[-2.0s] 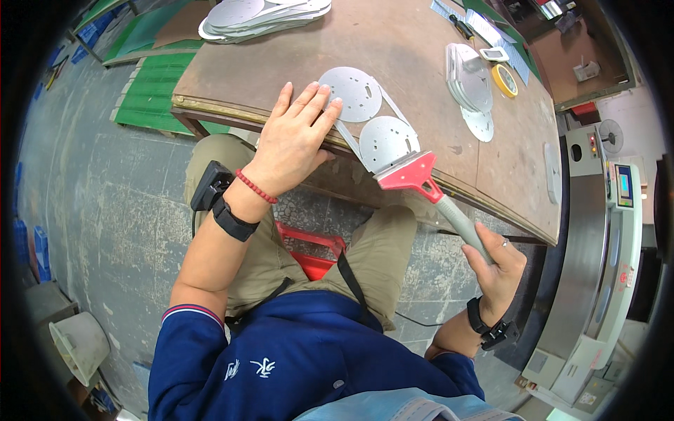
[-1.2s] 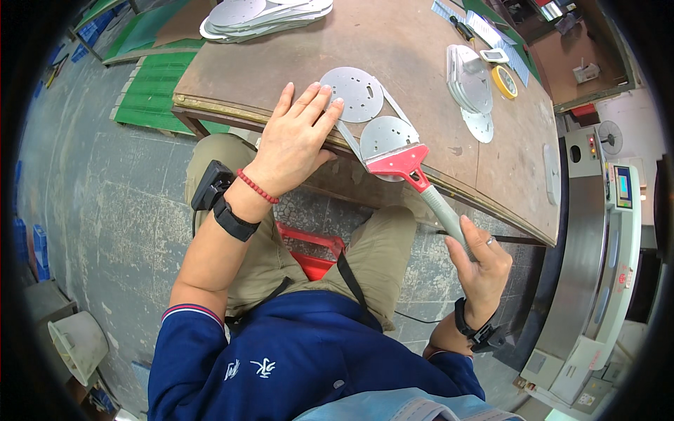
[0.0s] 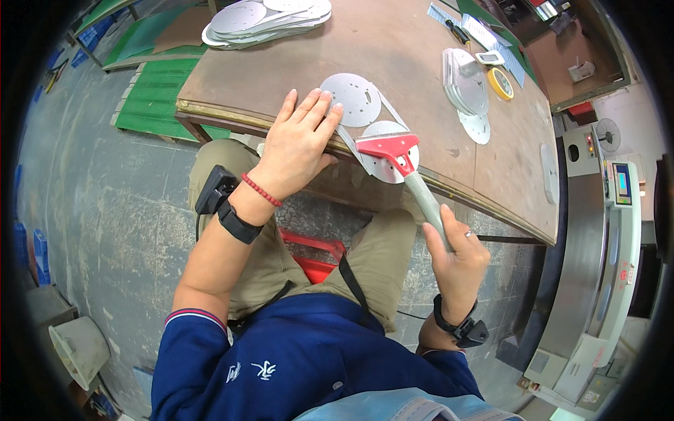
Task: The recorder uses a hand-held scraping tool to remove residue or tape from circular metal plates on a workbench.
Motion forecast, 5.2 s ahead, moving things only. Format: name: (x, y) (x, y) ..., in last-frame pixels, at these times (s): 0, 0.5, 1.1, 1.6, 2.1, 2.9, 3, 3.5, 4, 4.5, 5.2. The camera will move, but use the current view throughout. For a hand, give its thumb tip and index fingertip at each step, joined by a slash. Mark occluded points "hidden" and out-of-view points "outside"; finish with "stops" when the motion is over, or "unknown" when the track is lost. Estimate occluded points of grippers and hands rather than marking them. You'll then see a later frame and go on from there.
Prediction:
red scraper with grey handle: (414, 182) (419, 194) (420, 179) (439, 175) (433, 200) (437, 171) (442, 173) (448, 210) (477, 179) (469, 161) (449, 139)
double-disc metal plate: (368, 123) (368, 124) (368, 124) (369, 128) (374, 142) (376, 142) (377, 141) (372, 142) (376, 116) (377, 105) (410, 235)
left hand: (323, 160)/(341, 110) (323, 159)/(340, 109) (324, 160)/(340, 110) (326, 161)/(341, 114) (351, 171)/(357, 117) (345, 171)/(354, 116) (345, 171)/(355, 117) (336, 163)/(351, 114) (327, 139)/(342, 109) (335, 146)/(347, 141) (363, 232)/(379, 239)
right hand: (428, 232)/(446, 209) (433, 247)/(450, 223) (432, 227)/(450, 205) (449, 220)/(467, 201) (449, 249)/(467, 225) (449, 214)/(465, 198) (454, 216)/(470, 199) (456, 257)/(473, 237) (477, 226)/(493, 212) (469, 208)/(485, 195) (464, 246)/(449, 251)

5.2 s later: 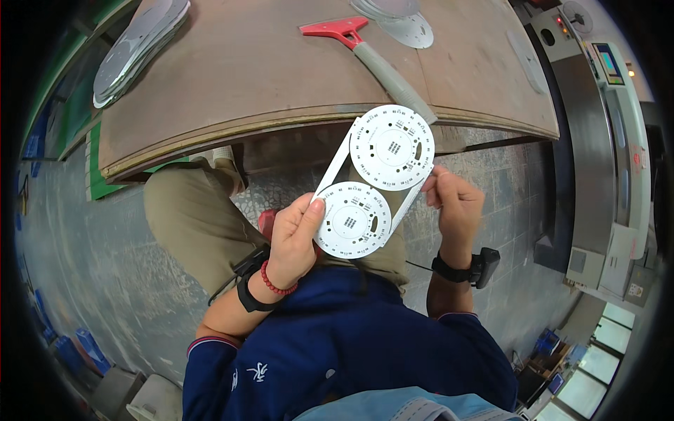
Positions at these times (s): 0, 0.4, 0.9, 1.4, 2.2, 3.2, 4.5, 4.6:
double-disc metal plate: (372, 184) (369, 186) (367, 185) (358, 194) (344, 167) (356, 162) (354, 159) (347, 155)
left hand: (315, 203)/(339, 201) (313, 203)/(338, 200) (367, 255)/(312, 176) (348, 241)/(341, 190) (300, 206)/(312, 196) (328, 229)/(330, 194) (316, 208)/(332, 210) (314, 208)/(331, 210)
right hand: (445, 174)/(430, 185) (415, 188)/(403, 204) (411, 192)/(399, 198) (382, 213)/(385, 218) (381, 203)/(379, 205) (396, 189)/(393, 189) (419, 179)/(418, 174) (428, 175)/(428, 169)

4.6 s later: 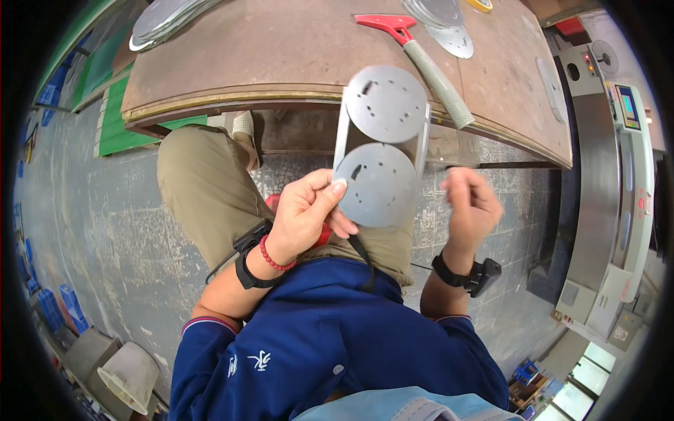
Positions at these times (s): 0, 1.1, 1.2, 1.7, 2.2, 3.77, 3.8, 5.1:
red scraper with grey handle: (417, 55) (463, 171) (450, 184) (419, 188) (416, 187) (415, 190) (415, 189) (461, 143)
double-disc metal plate: (381, 143) (317, 94) (316, 93) (310, 93) (305, 93) (313, 90) (313, 90) (297, 90)
left hand: (341, 188)/(355, 195) (306, 162)/(316, 135) (306, 161)/(316, 134) (303, 164)/(312, 133) (309, 166)/(313, 133) (309, 160)/(315, 130) (309, 160)/(314, 130) (292, 162)/(307, 136)
right hand: (453, 176)/(453, 171) (484, 236)/(503, 214) (477, 240)/(493, 222) (461, 244)/(468, 226) (460, 244)/(465, 227) (463, 247)/(453, 239) (463, 247)/(454, 239) (465, 216)/(490, 191)

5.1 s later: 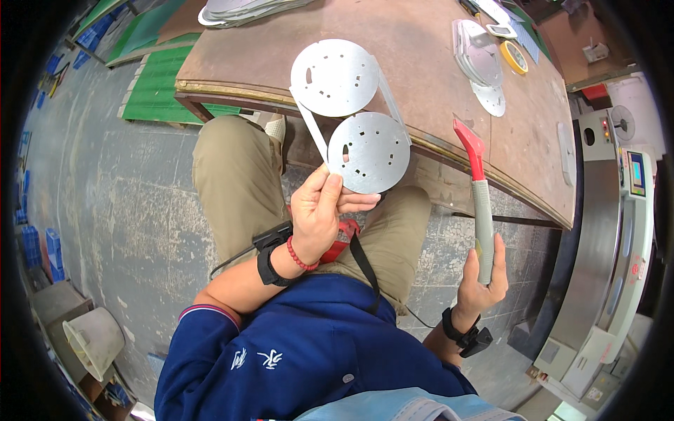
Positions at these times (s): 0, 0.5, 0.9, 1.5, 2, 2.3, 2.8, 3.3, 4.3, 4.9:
red scraper with grey handle: (481, 192) (475, 192) (467, 188) (462, 177) (446, 158) (446, 154) (450, 162) (455, 159) (444, 112) (433, 125)
double-disc metal plate: (353, 114) (359, 118) (333, 100) (359, 82) (354, 86) (356, 86) stops
left hand: (333, 177)/(350, 157) (337, 178)/(355, 165) (349, 153)/(358, 137) (352, 119)/(351, 68) (339, 151)/(349, 87) (338, 151)/(352, 87) (338, 150)/(352, 90) (339, 148)/(352, 89) (349, 145)/(350, 89) (348, 126)/(342, 84)
right hand: (471, 257)/(498, 238) (467, 253)/(493, 236) (463, 251)/(490, 233) (464, 236)/(488, 220) (455, 226)/(469, 198) (455, 222)/(469, 193) (460, 229)/(476, 200) (464, 229)/(479, 199) (497, 202)/(482, 159) (482, 206)/(466, 174)

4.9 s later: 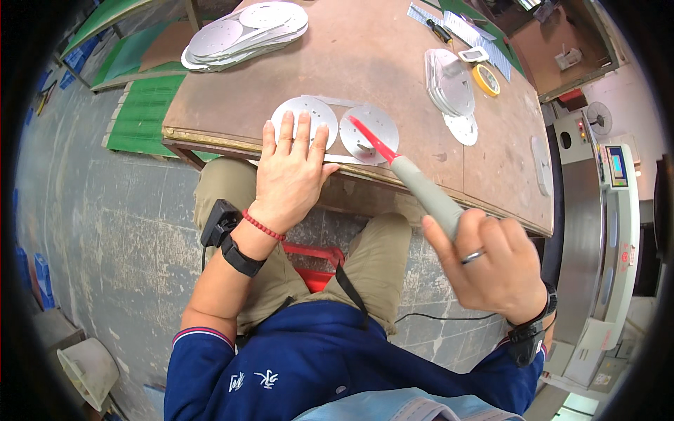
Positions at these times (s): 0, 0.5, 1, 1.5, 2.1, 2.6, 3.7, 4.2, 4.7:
red scraper with grey handle: (409, 173) (472, 152) (439, 125) (442, 128) (432, 209) (431, 196) (491, 222) (492, 238) (510, 262)
double-disc metal plate: (339, 129) (340, 129) (328, 132) (330, 137) (333, 139) (332, 138) (349, 198) stops
left hand: (329, 167)/(322, 128) (334, 176)/(333, 136) (365, 183)/(375, 151) (363, 195)/(365, 163) (343, 190)/(333, 133) (341, 189)/(332, 133) (321, 180)/(346, 142) (311, 166)/(344, 126) (306, 167)/(340, 124)
right hand: (455, 241)/(439, 217) (488, 213)/(505, 191) (446, 175)/(463, 157) (446, 180)/(465, 165) (450, 263)/(463, 242) (450, 254)/(461, 231) (448, 260)/(462, 243) (451, 269)/(464, 252) (470, 276)/(483, 267)

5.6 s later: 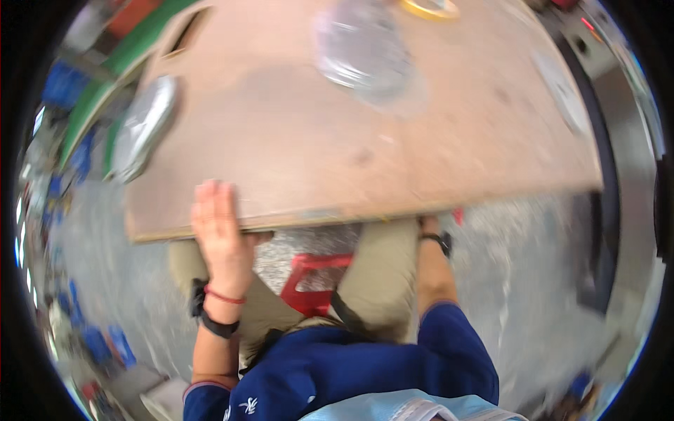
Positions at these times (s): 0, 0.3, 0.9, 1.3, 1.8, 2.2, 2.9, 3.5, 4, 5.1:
red scraper with grey handle: (458, 216) (461, 215) (466, 214) hidden hidden hidden (260, 39) (283, 72) (405, 79) (383, 74)
double-disc metal plate: hidden hidden hidden hidden hidden (596, 239) (236, 110) (206, 127) (240, 133) (198, 156)
left hand: (240, 231)/(232, 183) (249, 232)/(244, 188) (261, 214)/(250, 179) (264, 209)/(253, 175) (292, 215)/(257, 168) (247, 248)/(176, 203) (233, 190)/(157, 150) (163, 190)/(160, 170) (169, 189)/(168, 166) (134, 179)/(140, 166)
right hand: (425, 217)/(428, 214) (419, 215)/(422, 212) (426, 206)/(429, 205) (433, 203)/(436, 202) (493, 217)/(493, 214) (612, 244)/(610, 247) (202, 150)/(220, 124) (255, 171)/(278, 149) (355, 142)/(372, 101) (362, 132)/(372, 101)

